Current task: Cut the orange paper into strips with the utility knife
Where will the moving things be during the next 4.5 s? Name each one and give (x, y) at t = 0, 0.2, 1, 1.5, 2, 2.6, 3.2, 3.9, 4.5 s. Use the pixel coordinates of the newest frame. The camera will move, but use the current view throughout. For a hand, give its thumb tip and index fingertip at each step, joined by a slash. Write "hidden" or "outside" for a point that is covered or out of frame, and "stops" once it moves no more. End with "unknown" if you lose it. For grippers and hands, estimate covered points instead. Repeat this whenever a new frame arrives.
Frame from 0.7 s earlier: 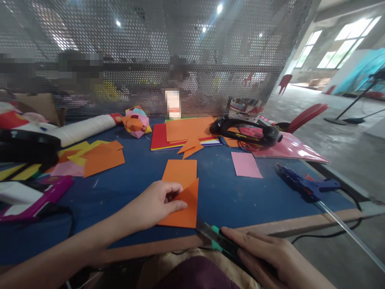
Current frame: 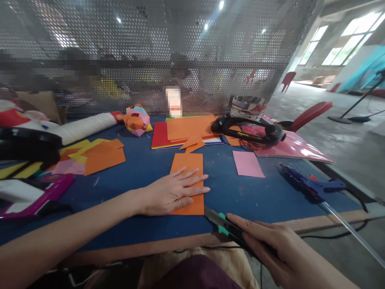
black and green utility knife: (238, 235) (237, 239) (228, 245) (220, 246) (215, 249) (207, 248) (200, 246) (192, 242) (189, 240)
right hand: (247, 232)/(223, 217) (249, 243)/(224, 221) (241, 251)/(212, 219) (235, 251)/(212, 219) (228, 256)/(205, 221) (220, 253)/(198, 221) (209, 250)/(192, 220) (205, 249)/(187, 221) (201, 247)/(182, 220)

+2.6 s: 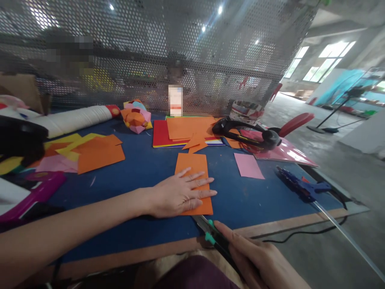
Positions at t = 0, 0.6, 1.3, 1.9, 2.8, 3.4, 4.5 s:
black and green utility knife: (223, 246) (217, 245) (210, 242) (205, 241) (244, 211) (249, 179) (251, 179)
orange paper sheet: (192, 185) (192, 184) (190, 183) (190, 183) (192, 183) (193, 175) (191, 186)
orange paper triangle: hidden hidden hidden hidden hidden (205, 189) (188, 137)
left hand: (203, 205)/(216, 194) (202, 204)/(215, 193) (200, 202)/(214, 192) (200, 202)/(215, 192) (202, 196)/(210, 178) (193, 186)/(191, 184) (190, 154)/(185, 152)
right hand: (235, 250)/(211, 221) (225, 248)/(205, 220) (221, 247)/(200, 221) (215, 246)/(194, 220) (256, 205)/(246, 177) (249, 180)/(250, 165) (206, 207)/(198, 192)

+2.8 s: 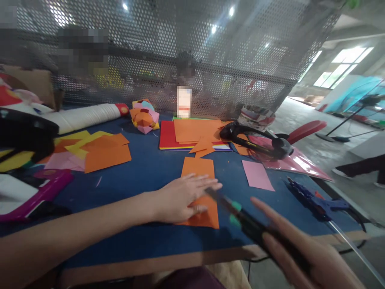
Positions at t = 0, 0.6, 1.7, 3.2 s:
black and green utility knife: (256, 230) (259, 192) stops
orange paper sheet: (199, 192) (200, 184) (198, 196) (172, 241)
orange paper triangle: hidden (215, 202) (196, 142) (193, 140)
left hand: (209, 208)/(218, 188) (200, 196)/(198, 194) (197, 159)/(192, 157) (190, 197)/(195, 201)
right hand: (271, 227)/(261, 194) (259, 193)/(261, 176) (213, 220)/(205, 203) (218, 213)/(203, 214)

